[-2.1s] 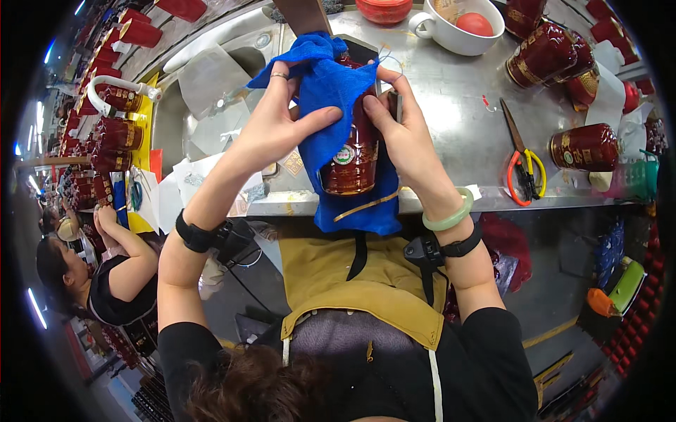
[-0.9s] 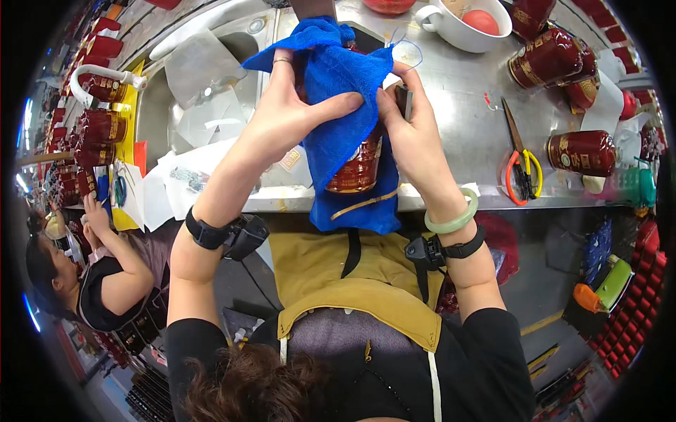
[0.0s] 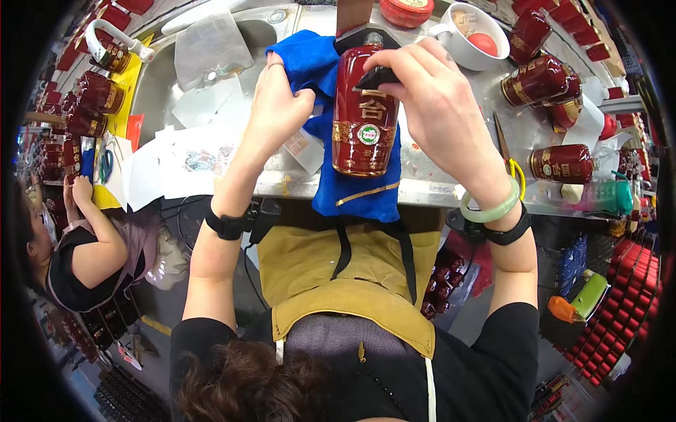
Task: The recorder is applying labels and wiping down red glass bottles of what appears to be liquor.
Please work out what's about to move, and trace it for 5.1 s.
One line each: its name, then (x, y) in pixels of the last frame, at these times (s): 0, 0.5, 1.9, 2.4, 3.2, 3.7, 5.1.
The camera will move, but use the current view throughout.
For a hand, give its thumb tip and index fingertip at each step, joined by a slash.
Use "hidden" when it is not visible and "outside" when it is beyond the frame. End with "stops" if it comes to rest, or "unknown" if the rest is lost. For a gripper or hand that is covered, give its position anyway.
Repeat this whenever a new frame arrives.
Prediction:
red bottle with gold lettering: (364, 109) (364, 110) (367, 109) (393, 157) (451, 270) (387, 274) (398, 259)
black scraper card: (377, 79) (381, 83) (433, 110) (461, 90) (521, 267) (447, 245) hidden
left hand: (301, 88)/(290, 47) (340, 100)/(318, 65) (327, 75)/(330, 65) (397, 163)/(367, 104) (445, 312)/(466, 231) (376, 310)/(392, 250) (392, 261)/(399, 186)
right hand: (398, 92)/(378, 70) (394, 92)/(382, 69) (417, 87)/(411, 80) (427, 80)/(438, 69) (501, 256)/(495, 252) (430, 209)/(412, 217) (463, 200)/(452, 204)

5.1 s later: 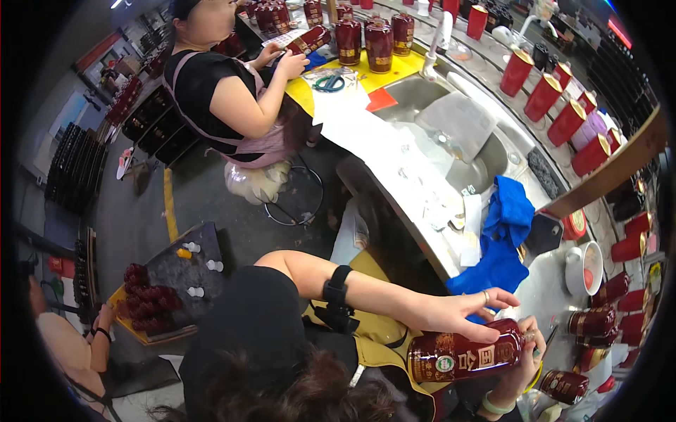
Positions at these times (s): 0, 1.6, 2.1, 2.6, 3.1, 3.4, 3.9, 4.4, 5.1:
red bottle with gold lettering: (467, 352) (479, 332) (483, 331) (515, 307) (515, 303) (515, 301) (515, 299) (518, 295) (519, 294)
left hand: (491, 341)/(511, 310) (495, 323)/(514, 299) (501, 317)/(516, 297) (538, 276)/(537, 269) (536, 270)/(532, 269) (536, 267)/(533, 266) (533, 265)/(531, 267) (537, 259)/(538, 262) (536, 257)/(531, 256)
right hand: (535, 340)/(517, 345) (540, 317)/(534, 316) (556, 308)/(547, 301) (555, 310)/(554, 284) (547, 309)/(548, 288) (548, 307)/(548, 283) (549, 305)/(548, 283) (553, 298)/(551, 275) (555, 297)/(552, 275)

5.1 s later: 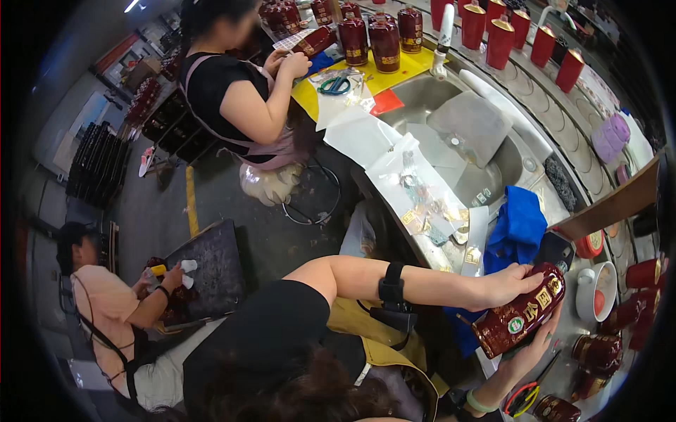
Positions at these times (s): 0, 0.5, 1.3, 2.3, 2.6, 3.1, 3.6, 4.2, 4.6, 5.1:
red bottle with gold lettering: (520, 312) (517, 286) (524, 279) (525, 280) (524, 281) (524, 273) (524, 276) (530, 279) stops
black scraper card: hidden (524, 314) (560, 303) (554, 276) (566, 289) (556, 293) (549, 293) (547, 300) stops
left hand: (540, 275)/(537, 271) (530, 249)/(536, 257) (527, 278)/(530, 244) (524, 289)/(533, 241) (525, 288)/(531, 243) (539, 256)/(533, 229) (538, 263)/(536, 234) (538, 266)/(537, 238) (538, 265)/(537, 237) (537, 283)/(538, 236)
right hand: (557, 319)/(558, 294) (550, 294)/(549, 275) (557, 299)/(574, 289) (553, 282)/(563, 269) (563, 293)/(575, 281) (552, 271)/(550, 274) (543, 276)/(549, 277) (540, 279)/(544, 285) (544, 279)/(548, 284) (536, 286)/(548, 283)

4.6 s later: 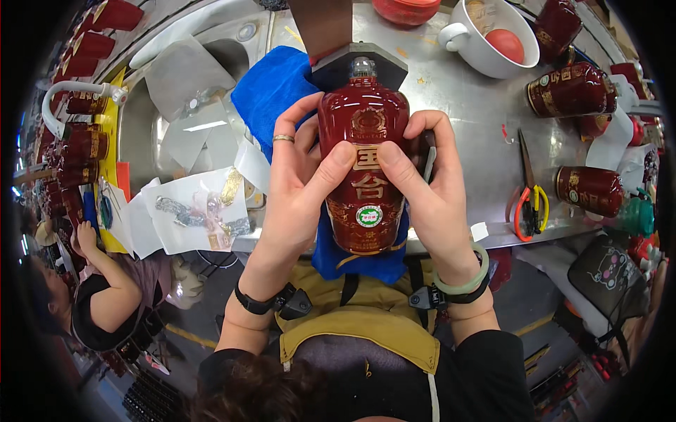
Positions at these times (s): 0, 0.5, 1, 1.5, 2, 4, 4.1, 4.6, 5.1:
black scraper card: (427, 156) (430, 158) (428, 156) (428, 156) (428, 150) (385, 127) (382, 126) (361, 133) (401, 136)
left hand: (348, 144)/(321, 97) (376, 164)/(319, 96) (361, 156)/(321, 99) (360, 154)/(321, 100) unknown
right hand: (381, 148)/(403, 133) (382, 162)/(403, 130) (374, 153)/(403, 135) (375, 154)/(406, 135) (381, 143)/(403, 136) (418, 131)/(384, 106) (418, 128)/(383, 103) (406, 137)/(347, 113) (429, 141)/(391, 120)

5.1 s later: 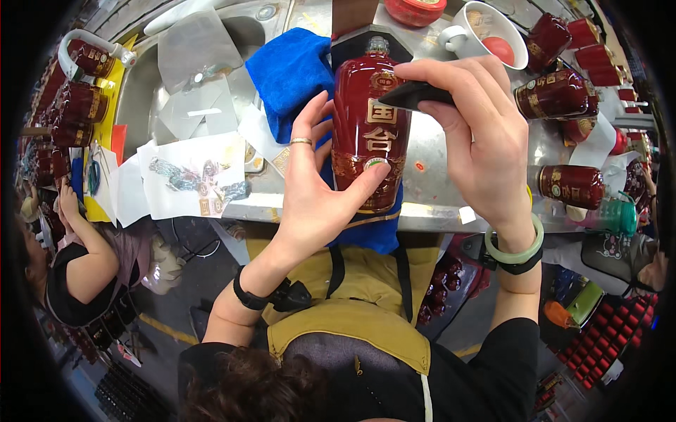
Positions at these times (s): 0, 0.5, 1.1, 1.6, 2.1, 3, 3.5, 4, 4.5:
black scraper card: (412, 96) (457, 108) (440, 129) (433, 121) (433, 121) (432, 119) (384, 105) (383, 101) (398, 109)
left hand: (384, 170)/(323, 96) (383, 172)/(327, 97) (348, 114)/(330, 73) (369, 109)/(339, 69) (369, 108)/(339, 69) (383, 118)/(340, 67) (383, 157)/(326, 84) stops
right hand: (433, 106)/(407, 78) (464, 111)/(461, 85) (411, 110)/(418, 105) (380, 115)/(409, 102) (385, 112)/(409, 101) (399, 114)/(413, 92) (405, 102)/(388, 79) (402, 98)/(384, 76) (414, 111)/(407, 82)

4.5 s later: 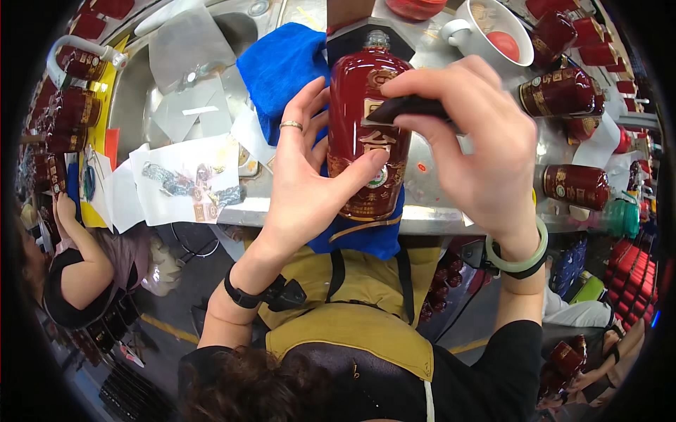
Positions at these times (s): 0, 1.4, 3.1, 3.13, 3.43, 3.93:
black scraper card: (401, 110) (434, 147) (437, 131) (438, 131) (445, 120) (387, 97)
left hand: (383, 157)/(323, 83) (366, 121)/(333, 73) (372, 122)/(334, 71) (372, 123)/(335, 72) (373, 129)/(332, 72) (394, 176)/(327, 79)
right hand: (419, 111)/(412, 80) (448, 132)/(437, 111) (392, 119)/(408, 107) (393, 118)/(409, 106) (422, 102)/(426, 78) (414, 106)/(386, 73)

